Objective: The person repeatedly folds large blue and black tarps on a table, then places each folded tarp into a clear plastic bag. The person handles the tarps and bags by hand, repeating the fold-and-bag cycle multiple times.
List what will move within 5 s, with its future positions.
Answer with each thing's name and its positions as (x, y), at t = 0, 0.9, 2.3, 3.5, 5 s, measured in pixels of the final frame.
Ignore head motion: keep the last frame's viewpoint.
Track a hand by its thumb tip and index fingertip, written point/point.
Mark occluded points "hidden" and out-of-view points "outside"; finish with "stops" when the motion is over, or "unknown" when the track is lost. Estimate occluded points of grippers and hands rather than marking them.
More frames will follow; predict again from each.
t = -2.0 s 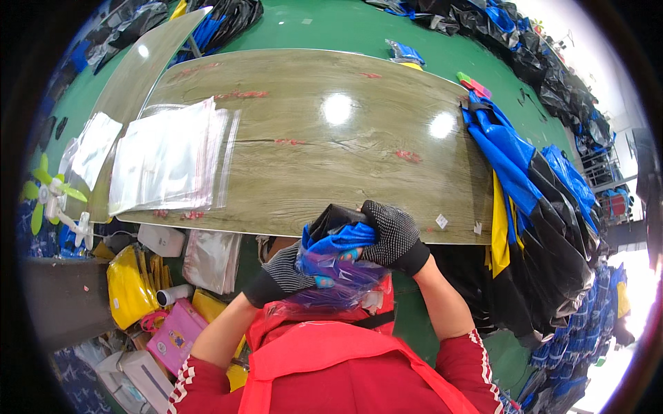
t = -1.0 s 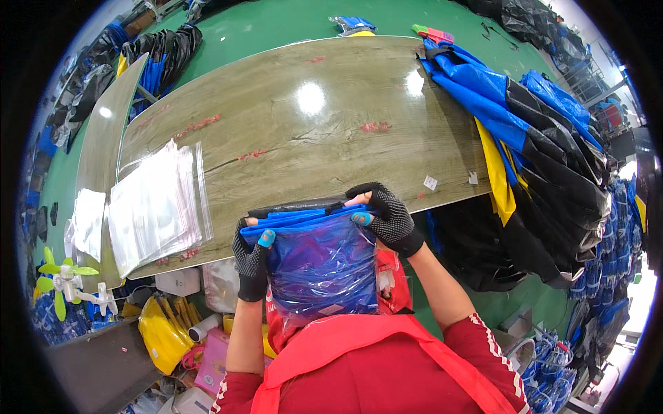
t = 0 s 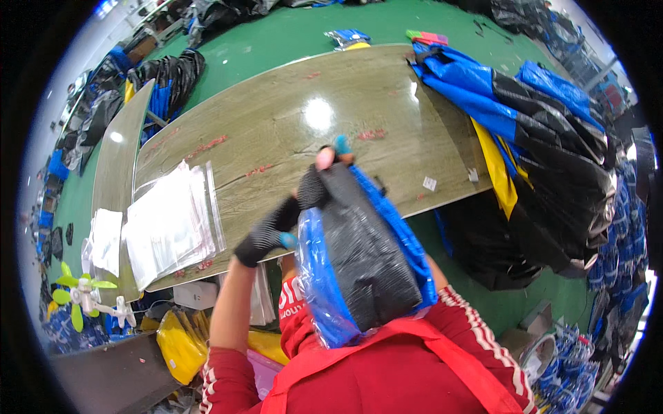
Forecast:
folded blue and black tarp: (363, 254) (324, 256) (308, 186) (317, 127) (320, 106)
clear plastic bag: (357, 269) (326, 273) (306, 167) (308, 114) (307, 95)
left hand: (295, 235)/(306, 197) (298, 247)/(288, 220) (213, 203)/(224, 189) (324, 148)/(313, 122) (295, 149)/(298, 130)
right hand: (343, 142)/(317, 161) (355, 240)/(342, 197) (415, 160)/(382, 133) (349, 159)/(372, 130) (354, 171)/(358, 154)

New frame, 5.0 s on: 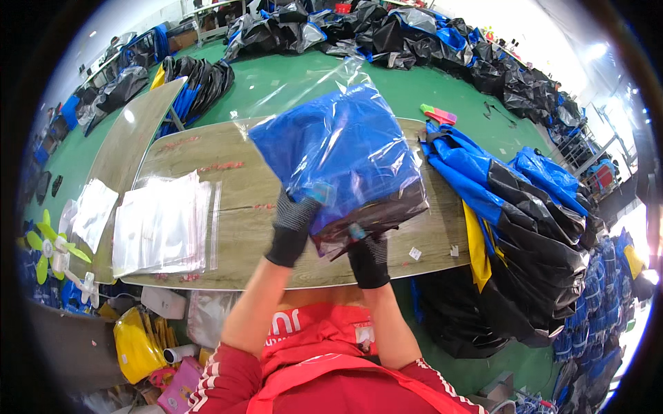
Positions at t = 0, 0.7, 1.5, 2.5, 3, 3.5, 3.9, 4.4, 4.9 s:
folded blue and black tarp: (342, 166) (333, 209) (340, 185) (323, 297) (316, 294) (318, 292) (318, 285) (317, 289) (324, 236)
clear plastic bag: (334, 153) (331, 215) (338, 176) (323, 287) (316, 287) (319, 286) (318, 282) (317, 289) (326, 232)
blue and black tarp with straps: (504, 207) (504, 207) (504, 207) (504, 207) (504, 207) (504, 207) (504, 207) (504, 207) (529, 212)
thin adhesive backing strip: hidden hidden hidden hidden hidden hidden (322, 226) (310, 245) (385, 210)
left hand: (316, 199)/(319, 182) (293, 191)/(278, 159) (222, 142)/(240, 153) (316, 231)/(310, 207) (268, 216)/(282, 220) (264, 213)/(275, 216) (258, 228)/(272, 230) (249, 249)/(258, 238) (271, 201)/(277, 194)
right hand: (354, 229)/(360, 215) (373, 206)/(374, 166) (430, 140)/(421, 137) (348, 242)/(343, 242) (299, 219)/(297, 211) (401, 151)/(407, 151) (372, 230)/(361, 224) (357, 256)/(346, 232) (472, 148)/(478, 148)

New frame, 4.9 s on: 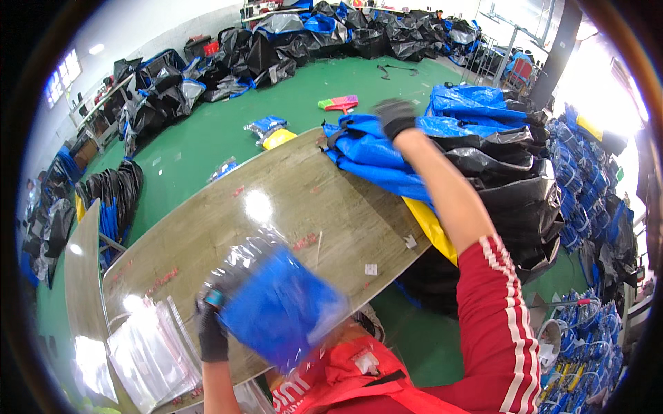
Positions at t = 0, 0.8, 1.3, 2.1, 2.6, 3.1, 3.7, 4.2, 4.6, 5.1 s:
blue and black tarp with straps: (466, 166) (390, 177) (320, 243) (255, 294) (266, 313) (243, 315) (249, 305) (264, 307) (273, 304) (269, 327)
blue and black tarp with straps: hidden hidden (339, 158) (339, 158) (339, 158) (339, 158) (397, 166) (282, 210) stops
left hand: (214, 301)/(216, 288) (204, 273)/(231, 266) (167, 374)/(161, 355) (160, 359)/(163, 362) (150, 352)/(136, 342) (278, 300)/(263, 269) (290, 312)/(275, 278) (343, 348)/(329, 311) (327, 335)/(320, 309) (274, 297)/(264, 271)
right hand: (375, 131)/(381, 128) (433, 267)/(434, 240) (406, 363)/(411, 354) (362, 219)/(365, 192) (395, 217)/(401, 207) (325, 224)/(327, 217) (420, 179)/(424, 168) (309, 161)/(316, 146) (312, 251)/(293, 234) (269, 258)/(258, 239)

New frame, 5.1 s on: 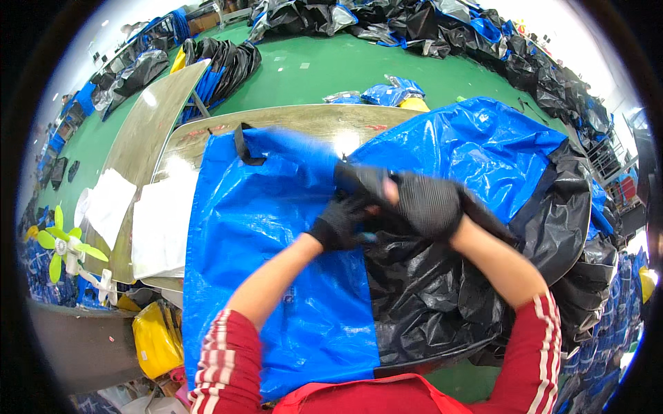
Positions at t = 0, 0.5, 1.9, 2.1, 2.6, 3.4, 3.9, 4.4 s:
blue and black tarp with straps: (347, 264) (364, 285) (353, 259) (362, 253) (349, 228) (355, 235) (367, 245) (359, 242)
left hand: (362, 239)/(368, 210) (150, 165)/(142, 150) (358, 234)/(360, 203) (381, 254)/(388, 218) (227, 294)/(233, 270) (307, 239)/(310, 215) (351, 249)/(369, 230) (313, 275)/(330, 261)
right hand: (397, 202)/(397, 180) (416, 269)/(400, 253) (412, 216)/(403, 183) (446, 318)/(432, 303) (407, 221)/(425, 224) (402, 239)/(413, 209) (404, 298)/(399, 284) (380, 213)/(394, 204)

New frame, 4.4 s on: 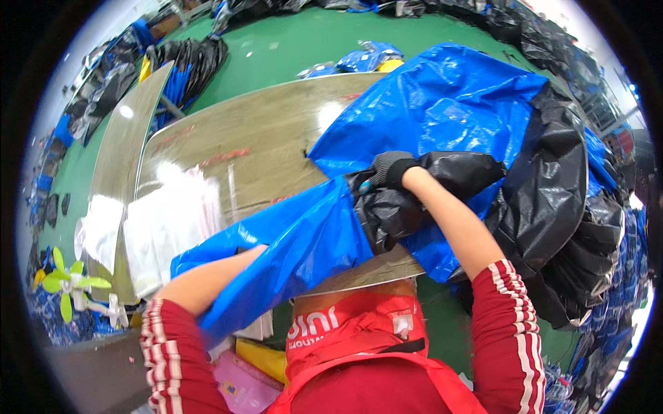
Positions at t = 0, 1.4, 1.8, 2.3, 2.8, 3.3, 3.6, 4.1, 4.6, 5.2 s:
blue and black tarp with straps: (347, 223) (340, 222) (351, 215) (294, 237) (296, 238) (300, 237) (291, 241) (288, 240) (336, 209) (345, 217)
left hand: (304, 264)/(319, 247) (391, 226)/(373, 182) (407, 225)/(389, 183) (369, 272)/(375, 258) (338, 229)/(327, 194) (313, 237)/(313, 208) (191, 258)/(175, 256) (180, 268)/(183, 257) (338, 251)/(344, 222) (368, 263)/(398, 239)
right hand: (365, 188)/(379, 176) (431, 172)/(434, 162) (482, 189)/(484, 182) (319, 242)/(322, 191) (351, 199)/(364, 171) (316, 226)/(334, 190) (279, 231)/(286, 197) (267, 238)/(257, 223) (289, 265)/(285, 238) (317, 288)/(309, 266)

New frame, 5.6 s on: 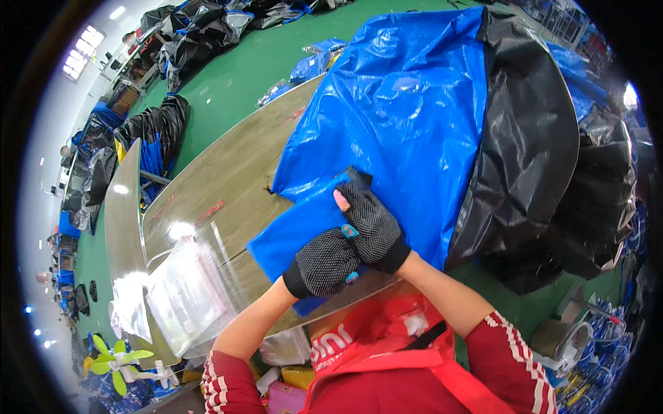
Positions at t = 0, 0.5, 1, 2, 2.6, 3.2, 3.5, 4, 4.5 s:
blue and black tarp with straps: (316, 238) (315, 243) (331, 288) (360, 214) (383, 274) (351, 293) (318, 333) (323, 332) (332, 323)
clear plastic bag: hidden hidden (179, 312) (190, 309) (244, 294) (233, 306) (232, 301) (237, 273) (253, 256)
left hand: (352, 270)/(361, 255) (354, 167)/(337, 132) (329, 223)/(338, 203) (228, 270)/(223, 269) (297, 279)/(287, 276) (284, 286)/(280, 284) (282, 313)/(277, 313) (291, 313)/(282, 299) (289, 305)/(276, 293)
right hand: (341, 229)/(336, 191) (335, 251)/(346, 193) (379, 288)/(362, 280) (395, 210)/(388, 202) (412, 263)/(406, 231) (375, 293)/(382, 256) (347, 267)/(345, 280) (319, 263)/(322, 259) (339, 271)/(341, 260)

